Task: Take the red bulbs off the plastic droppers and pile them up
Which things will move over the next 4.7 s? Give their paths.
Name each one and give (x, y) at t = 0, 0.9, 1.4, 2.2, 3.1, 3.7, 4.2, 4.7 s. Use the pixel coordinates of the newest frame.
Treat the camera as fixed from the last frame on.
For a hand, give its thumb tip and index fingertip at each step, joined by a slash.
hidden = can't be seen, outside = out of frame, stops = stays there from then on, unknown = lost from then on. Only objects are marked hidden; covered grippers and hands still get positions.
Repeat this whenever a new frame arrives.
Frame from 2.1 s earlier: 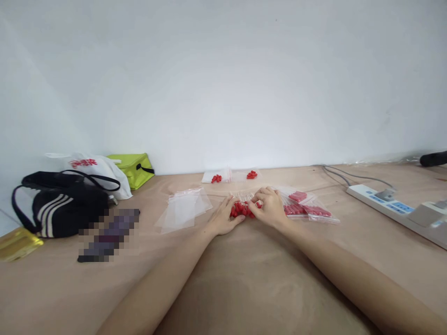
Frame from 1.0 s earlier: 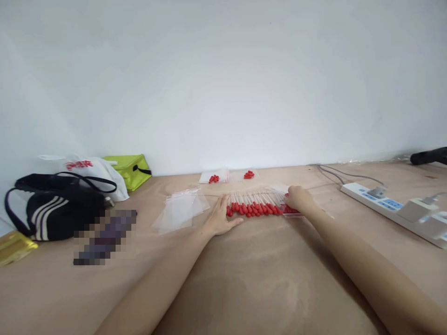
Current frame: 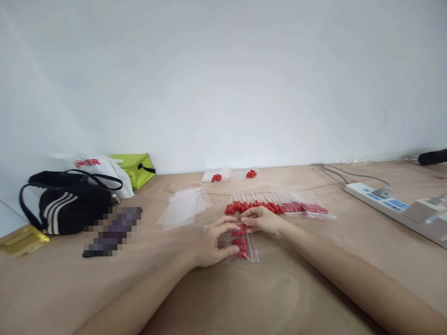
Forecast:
left hand: (237, 247)/(241, 230) (242, 232)/(253, 231) (243, 234)/(245, 241) (241, 232)/(240, 239) (242, 237)/(243, 239) (241, 237)/(235, 243) (223, 253)/(229, 228) (222, 248)/(230, 230)
right hand: (239, 223)/(243, 220) (243, 234)/(249, 218) (244, 234)/(249, 218) (248, 240)/(249, 245) (249, 239)/(246, 243) (248, 242)/(251, 247) (250, 236)/(242, 241) (246, 254)/(242, 232)

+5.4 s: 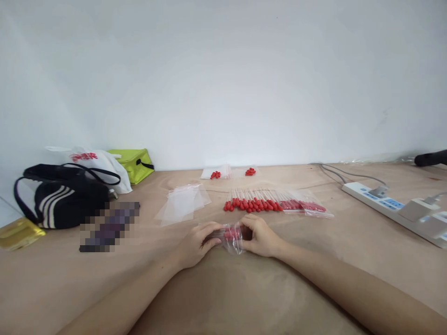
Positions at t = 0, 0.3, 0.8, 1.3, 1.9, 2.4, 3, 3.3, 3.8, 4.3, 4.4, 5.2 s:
bunch of red-bulb droppers: (231, 234) (235, 234) (237, 227) (269, 184) (218, 201) (225, 202) stops
pair of red-bulb droppers: hidden hidden hidden (225, 230) (225, 230) (225, 230) (225, 230) (225, 230) (225, 230) (224, 232) (225, 232) (240, 234)
red-bulb plastic dropper: hidden hidden hidden hidden hidden (224, 196) (227, 192) (211, 199) (216, 200) stops
left hand: (220, 239)/(227, 230) (219, 239)/(226, 230) (218, 237)/(224, 229) (217, 239)/(222, 226) (218, 193)/(222, 196) (221, 195)/(223, 198) (222, 193)/(228, 196) (214, 187)/(217, 189) (216, 193)/(218, 191) (224, 242)/(229, 224) (224, 241)/(229, 224) unknown
right hand: (238, 244)/(237, 234) (238, 242)/(235, 237) (244, 235)/(245, 226) (280, 184)/(280, 182) (219, 203)/(214, 202) (251, 211)/(247, 211) (253, 220)/(250, 223) (252, 221)/(249, 224) (250, 224)/(247, 227) (233, 245)/(238, 235) (233, 244)/(239, 234) (246, 244)/(245, 234)

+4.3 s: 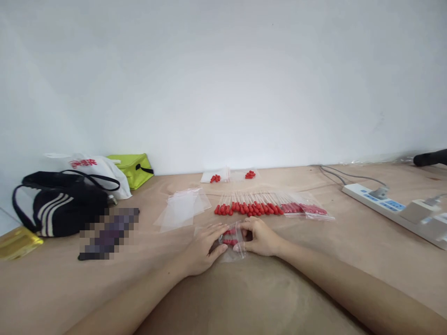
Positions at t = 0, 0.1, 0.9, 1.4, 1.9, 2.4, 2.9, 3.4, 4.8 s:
clear zip bag: (222, 242) (222, 242) (223, 245) (223, 247) (214, 258) (179, 212) (177, 213) (173, 214) (172, 218)
clear zip bag: (312, 207) (312, 207) (312, 207) (312, 207) (312, 207) (312, 207) (313, 206) (303, 186) (228, 246)
pair of red-bulb droppers: (226, 237) (226, 237) (242, 239) (267, 193) (228, 203) (230, 204) hidden hidden hidden
right hand: (235, 251)/(240, 240) (234, 249)/(240, 239) (247, 249)/(246, 239) (275, 186)/(271, 183) (229, 204)/(219, 204) (229, 206)/(228, 206) (292, 203)/(296, 199) (310, 194)/(303, 188) (242, 230)/(245, 220)

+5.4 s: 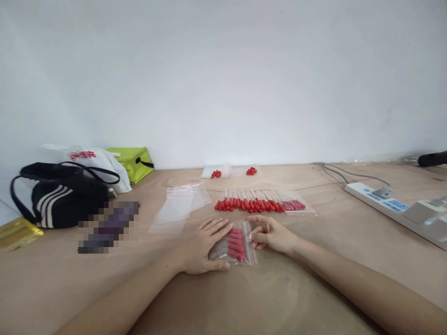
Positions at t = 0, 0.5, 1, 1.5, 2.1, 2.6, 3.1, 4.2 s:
left hand: (230, 268)/(232, 225) (243, 237)/(250, 235) (244, 238)/(246, 240) (241, 230)/(242, 239) (244, 239)/(236, 245) (235, 234)/(237, 237) (221, 244)/(228, 226) (227, 238)/(231, 228)
right hand: (249, 241)/(246, 221) (245, 239)/(245, 221) (249, 242)/(246, 221) (253, 245)/(246, 246) (250, 244)/(249, 247) (249, 246)/(251, 246) (246, 248)/(244, 234) (247, 249)/(247, 235)

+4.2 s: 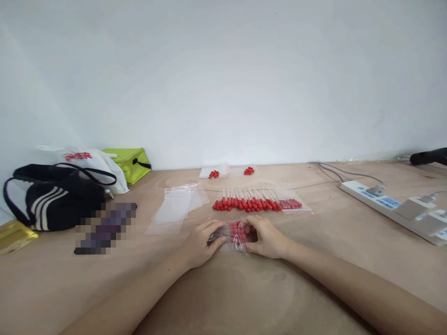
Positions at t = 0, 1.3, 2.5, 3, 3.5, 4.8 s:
bunch of red-bulb droppers: (234, 235) (265, 205) (229, 200) stops
pair of red-bulb droppers: hidden (229, 228) (229, 228) (229, 228) (234, 235) (271, 187)
left hand: (225, 237)/(229, 227) (220, 235)/(224, 224) (227, 210)/(227, 198) (221, 230)/(225, 224) (226, 247)/(234, 227) (225, 230)/(226, 224)
right hand: (245, 248)/(244, 234) (274, 197)/(273, 194) (230, 211)/(228, 198) (254, 231)/(255, 233) (242, 241)/(249, 234) (279, 181)/(275, 180)

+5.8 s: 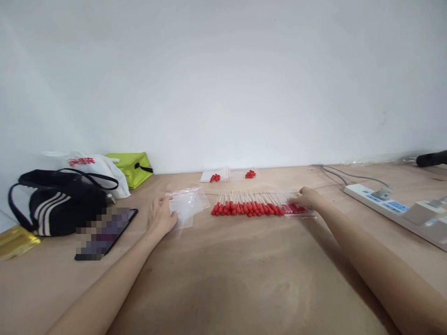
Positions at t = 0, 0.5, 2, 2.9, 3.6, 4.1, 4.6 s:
clear zip bag: (294, 204) (295, 177) (226, 242) (223, 244) stops
left hand: (173, 211)/(172, 198) (194, 208)/(193, 202) (223, 246)/(224, 230) (233, 237)/(241, 242) (239, 241)/(233, 251) (225, 244)/(232, 233) (220, 259)/(225, 232)
right hand: (288, 200)/(296, 197) (299, 172)/(299, 178) (240, 245)/(248, 248) (246, 242)/(241, 248) (243, 244)/(246, 254) (249, 255)/(247, 254) (244, 255)/(243, 240)

